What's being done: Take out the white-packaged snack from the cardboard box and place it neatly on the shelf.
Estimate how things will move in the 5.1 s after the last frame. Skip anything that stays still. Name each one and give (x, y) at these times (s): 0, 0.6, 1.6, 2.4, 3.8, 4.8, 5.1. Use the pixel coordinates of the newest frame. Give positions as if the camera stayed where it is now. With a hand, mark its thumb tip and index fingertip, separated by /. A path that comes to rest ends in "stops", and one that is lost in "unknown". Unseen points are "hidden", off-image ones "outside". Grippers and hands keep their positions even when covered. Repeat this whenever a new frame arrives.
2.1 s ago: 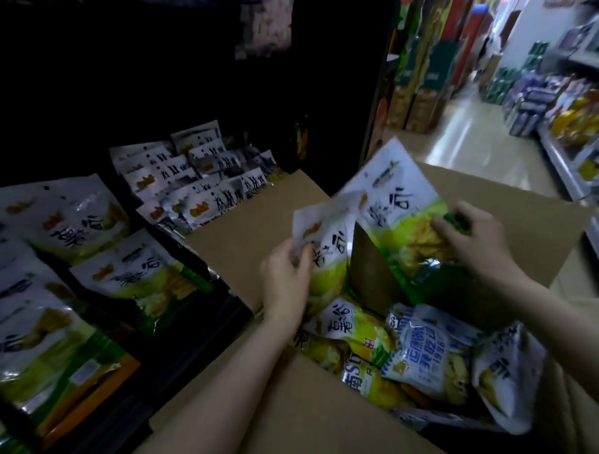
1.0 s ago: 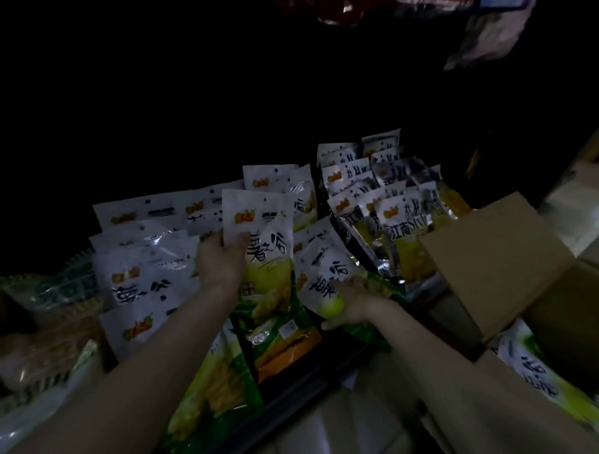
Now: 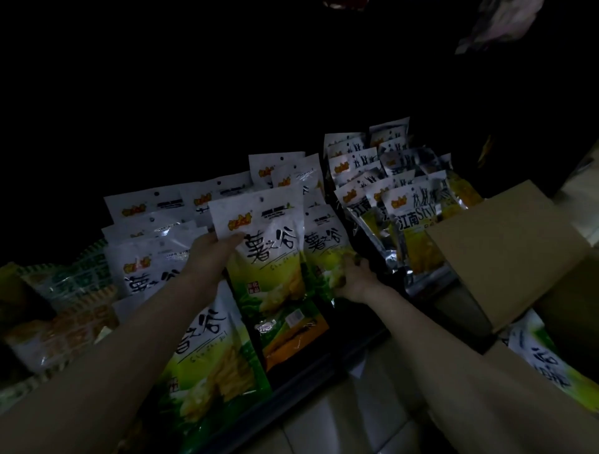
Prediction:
white and green snack bag: (264, 251) (290, 298) (289, 305) stops
white snack bag with orange edge: hidden hidden hidden outside outside (339, 238) (303, 258)
white, green and orange snack bag: hidden hidden hidden (549, 374) outside (411, 296) (371, 308)
open cardboard box: (538, 314) (538, 314) (538, 314) outside (522, 316) stops
left hand: (243, 233)/(242, 229) (240, 282)/(224, 236) (546, 194)/(544, 153) (538, 312)/(534, 282) (574, 114)/(584, 135) (307, 225)/(312, 222) (277, 240)/(268, 240)
right hand: (326, 291)/(343, 253) (310, 317)/(313, 261) outside outside outside (370, 200)/(362, 198) (320, 243)/(321, 217)

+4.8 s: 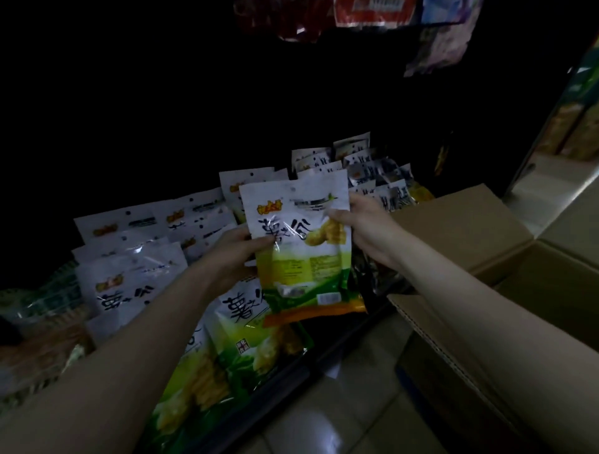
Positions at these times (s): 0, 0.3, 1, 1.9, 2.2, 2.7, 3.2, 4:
white snack bag with orange edge: (301, 245) (272, 266) (210, 294) (204, 293) (203, 292) (219, 313) (217, 325) (305, 264)
white, green and orange snack bag: (364, 292) (331, 306) (284, 307) (309, 265) (297, 251) (302, 271) (318, 274) (318, 274)
left hand: (272, 235)/(277, 232) (247, 251)/(239, 251) (216, 277)/(186, 252) (267, 342)/(259, 279) (263, 343)/(254, 278) (209, 295)/(175, 257) (176, 285)/(170, 265) (265, 311)/(247, 284)
right hand: (326, 210)/(318, 208) (285, 251)/(287, 227) (275, 307)/(296, 273) (299, 294)/(315, 253) (298, 286)/(301, 245) (298, 298)/(310, 262) (233, 302)/(252, 269) (335, 263)/(330, 255)

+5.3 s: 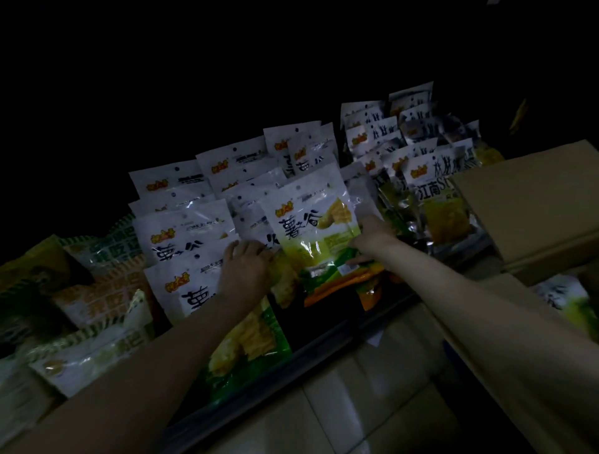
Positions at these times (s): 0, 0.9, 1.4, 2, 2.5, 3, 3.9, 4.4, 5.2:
white and green snack bag: (273, 255) (287, 251) (287, 239) (269, 208) stops
white snack bag with orange edge: (318, 234) (358, 216) (362, 227) (295, 268) (305, 270) (310, 263) stops
white, green and orange snack bag: (567, 298) (567, 298) (567, 298) (567, 298) (567, 298) (567, 298) (597, 304) (561, 276) (418, 105)
open cardboard box: (543, 276) (543, 276) (543, 276) (543, 276) (543, 276) (543, 276) outside outside hidden
left hand: (271, 268)/(273, 242) (299, 296)/(302, 252) (304, 280)/(285, 230) (312, 314)/(303, 250) (331, 270)/(313, 226) (569, 265)/(543, 213) (587, 298)/(557, 224) (561, 279)/(546, 221) (361, 114)/(372, 124)
right hand: (350, 245)/(344, 230) (388, 233)/(384, 215) (393, 241)/(392, 221) (330, 283)/(327, 268) (376, 215)/(374, 203) outside (528, 290)/(566, 269) (556, 274)/(558, 267) (448, 122)/(473, 74)

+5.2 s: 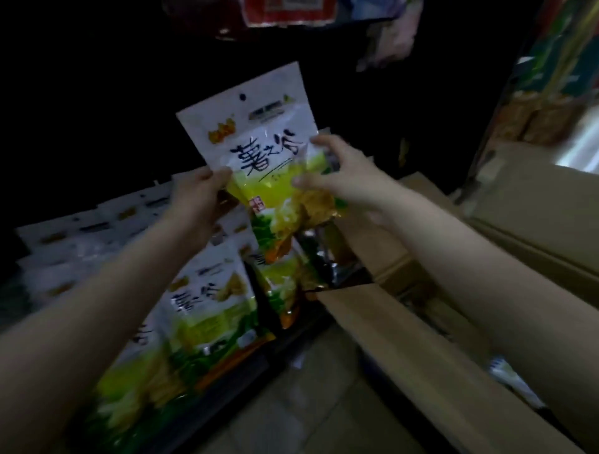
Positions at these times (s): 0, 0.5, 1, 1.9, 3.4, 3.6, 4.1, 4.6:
white snack bag with orange edge: (212, 314) (212, 314) (212, 314) (209, 315) (223, 321) stops
white, green and orange snack bag: (268, 161) (130, 337) (95, 366) (98, 374) hidden hidden hidden (137, 401)
blue and white 1996 snack bag: (555, 376) (555, 376) (555, 376) (555, 376) (555, 376) (557, 371) (554, 238) (250, 200)
open cardboard box: hidden hidden hidden hidden (540, 359) (547, 356) (546, 331) (546, 331)
left hand: (228, 168)/(235, 176) (107, 341)/(65, 275) (146, 438)/(117, 350) (151, 398)/(144, 331) (451, 306)/(439, 287) (458, 299)/(443, 282) (539, 262)/(515, 217) (254, 204)/(251, 194)
right hand: (288, 174)/(309, 136) (153, 349)/(159, 291) (152, 409)/(135, 336) (210, 355)/(200, 288) (536, 364)/(492, 330) (535, 337)/(524, 327) (553, 221)/(549, 205) (269, 224)/(284, 158)

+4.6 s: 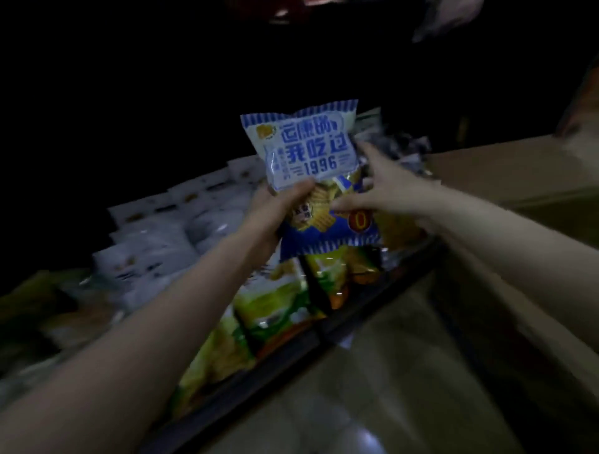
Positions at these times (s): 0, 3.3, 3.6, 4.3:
blue and white 1996 snack bag: (314, 178) hidden outside outside
right hand: (327, 204)/(342, 138) outside outside outside

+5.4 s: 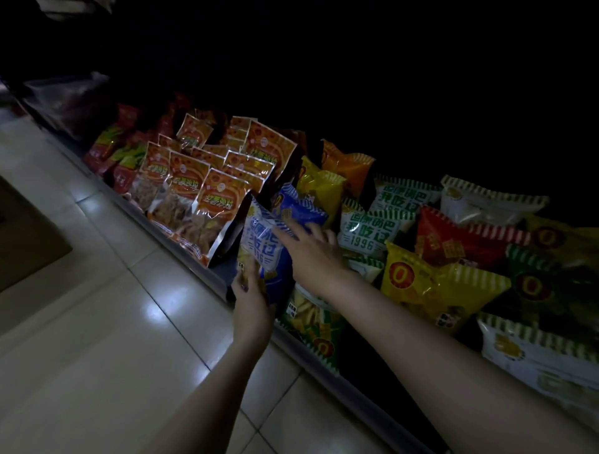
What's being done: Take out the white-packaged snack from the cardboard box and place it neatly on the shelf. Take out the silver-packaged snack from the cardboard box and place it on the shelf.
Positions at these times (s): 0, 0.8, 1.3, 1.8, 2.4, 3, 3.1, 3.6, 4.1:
blue and white 1996 snack bag: (267, 251) (308, 294) hidden hidden hidden hidden hidden hidden hidden
left hand: (275, 298)/(253, 255) outside unknown
right hand: (303, 257)/(272, 217) outside unknown

